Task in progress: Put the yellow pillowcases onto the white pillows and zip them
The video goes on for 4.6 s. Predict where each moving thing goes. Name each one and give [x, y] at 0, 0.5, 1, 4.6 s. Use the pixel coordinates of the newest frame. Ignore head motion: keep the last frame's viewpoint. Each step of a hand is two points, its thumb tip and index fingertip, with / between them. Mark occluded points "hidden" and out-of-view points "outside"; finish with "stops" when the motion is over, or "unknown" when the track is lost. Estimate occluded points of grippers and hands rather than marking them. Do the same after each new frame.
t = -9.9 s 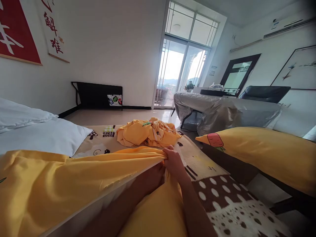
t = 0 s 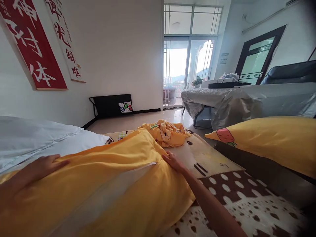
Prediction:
yellow pillowcase with white pillow inside: [106, 188] [103, 187] [105, 191] [121, 185]
right hand: [164, 155]/[166, 158] [174, 172]/[174, 172] [178, 161]/[178, 157] [190, 180]/[187, 178]

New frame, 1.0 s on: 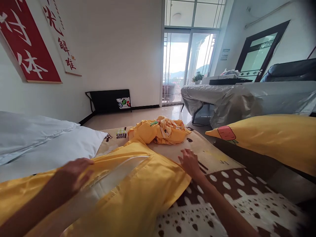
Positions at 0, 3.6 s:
yellow pillowcase with white pillow inside: [104, 191] [120, 183]
left hand: [93, 171]/[94, 165] [191, 179]/[192, 178]
right hand: [178, 159]/[178, 154] [191, 177]/[187, 175]

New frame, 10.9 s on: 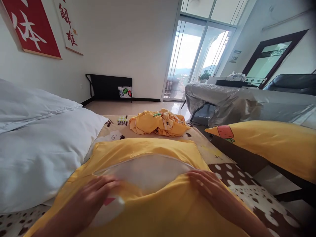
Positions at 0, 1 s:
yellow pillowcase with white pillow inside: [143, 191] [145, 174]
left hand: [105, 199]/[116, 189] [116, 167]/[112, 170]
right hand: [199, 186]/[189, 177] [189, 163]/[188, 165]

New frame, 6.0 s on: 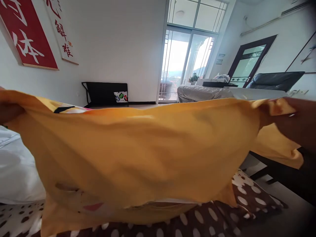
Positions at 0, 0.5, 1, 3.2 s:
yellow pillowcase with white pillow inside: hidden hidden [139, 161] [143, 171]

